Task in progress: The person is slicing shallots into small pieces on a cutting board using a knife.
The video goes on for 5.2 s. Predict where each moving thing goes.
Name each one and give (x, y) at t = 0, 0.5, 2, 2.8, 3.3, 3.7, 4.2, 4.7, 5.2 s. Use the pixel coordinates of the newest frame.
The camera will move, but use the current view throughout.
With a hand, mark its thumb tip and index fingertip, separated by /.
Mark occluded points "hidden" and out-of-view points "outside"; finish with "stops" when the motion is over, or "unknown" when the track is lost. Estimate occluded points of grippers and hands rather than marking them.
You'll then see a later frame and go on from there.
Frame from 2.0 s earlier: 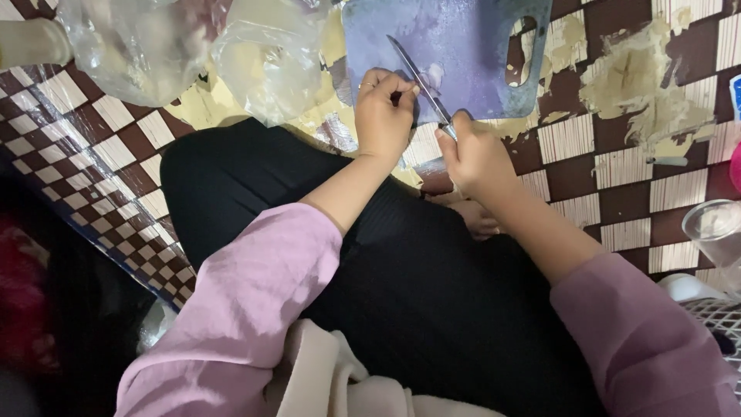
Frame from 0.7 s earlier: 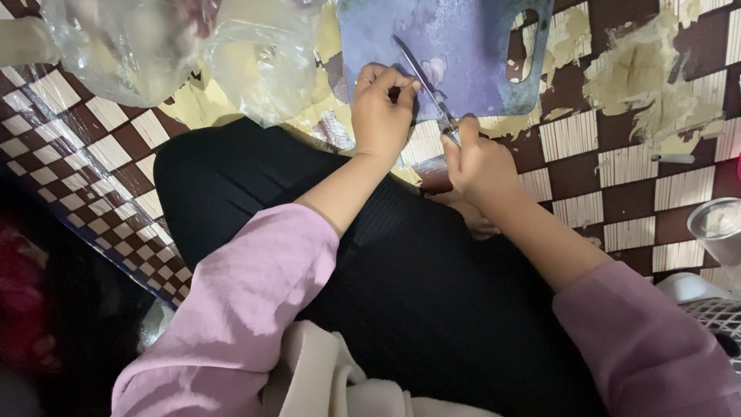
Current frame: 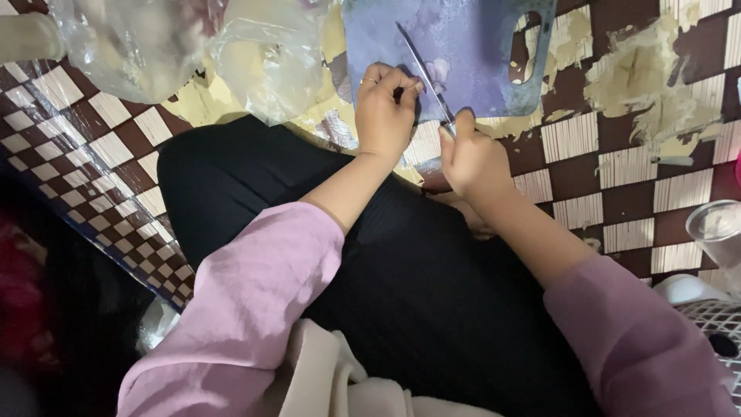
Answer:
small clear plastic bag: (271, 58) (271, 58) (271, 58) (271, 58) (269, 8) outside (287, 9) (224, 7) (280, 31)
left hand: (415, 88)/(413, 91) (413, 86)/(410, 91) (416, 88)/(411, 94) (360, 96)/(366, 91) (261, 88)/(263, 2) (266, 2)/outside (292, 16)/(291, 17) (180, 1)/outside (333, 59)/(341, 41)

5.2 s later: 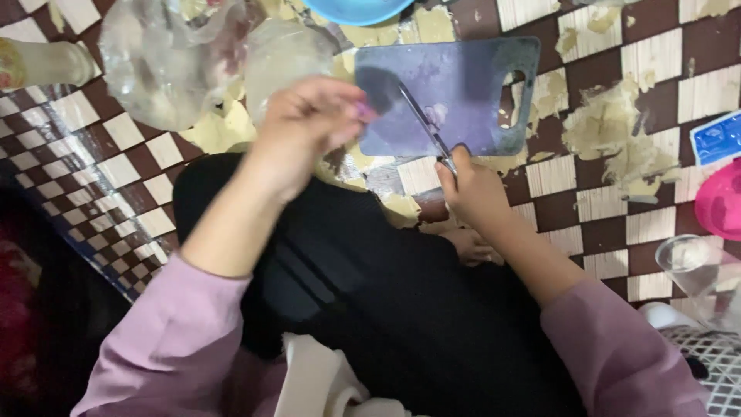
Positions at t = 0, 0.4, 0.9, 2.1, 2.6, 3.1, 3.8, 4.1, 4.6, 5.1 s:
small kitchen knife: (432, 131) (429, 124) (428, 131) (419, 143) (413, 134) (418, 142) (417, 134) (412, 130) stops
peeled purple shallot: (364, 111) (405, 117) (401, 126) stops
left hand: (351, 107)/(358, 93) (398, 121)/(398, 112) (392, 132)/(393, 120) (402, 121)/(402, 126) stops
right hand: (441, 169)/(456, 161) (440, 170)/(452, 164) (439, 172)/(452, 165) (439, 180)/(454, 172) (430, 169)/(445, 167) (435, 180)/(452, 173) (431, 173)/(446, 172) (427, 169)/(445, 164) stops

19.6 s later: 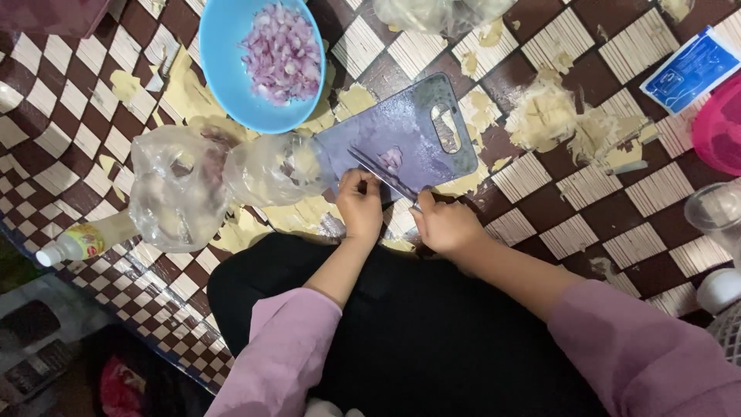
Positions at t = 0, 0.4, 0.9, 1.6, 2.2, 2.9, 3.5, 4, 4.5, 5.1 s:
small kitchen knife: (387, 183) (384, 174) (382, 178) (389, 180) (385, 177) (383, 170) (390, 179) (393, 168) (390, 178) (382, 177)
right hand: (415, 216)/(431, 206) (409, 206)/(424, 194) (412, 206)/(426, 196) (418, 213)/(433, 202) (414, 209)/(428, 194) (409, 197)/(424, 181) (418, 204)/(428, 191) (417, 199)/(430, 185) (418, 205)/(433, 193) (415, 201)/(425, 185)

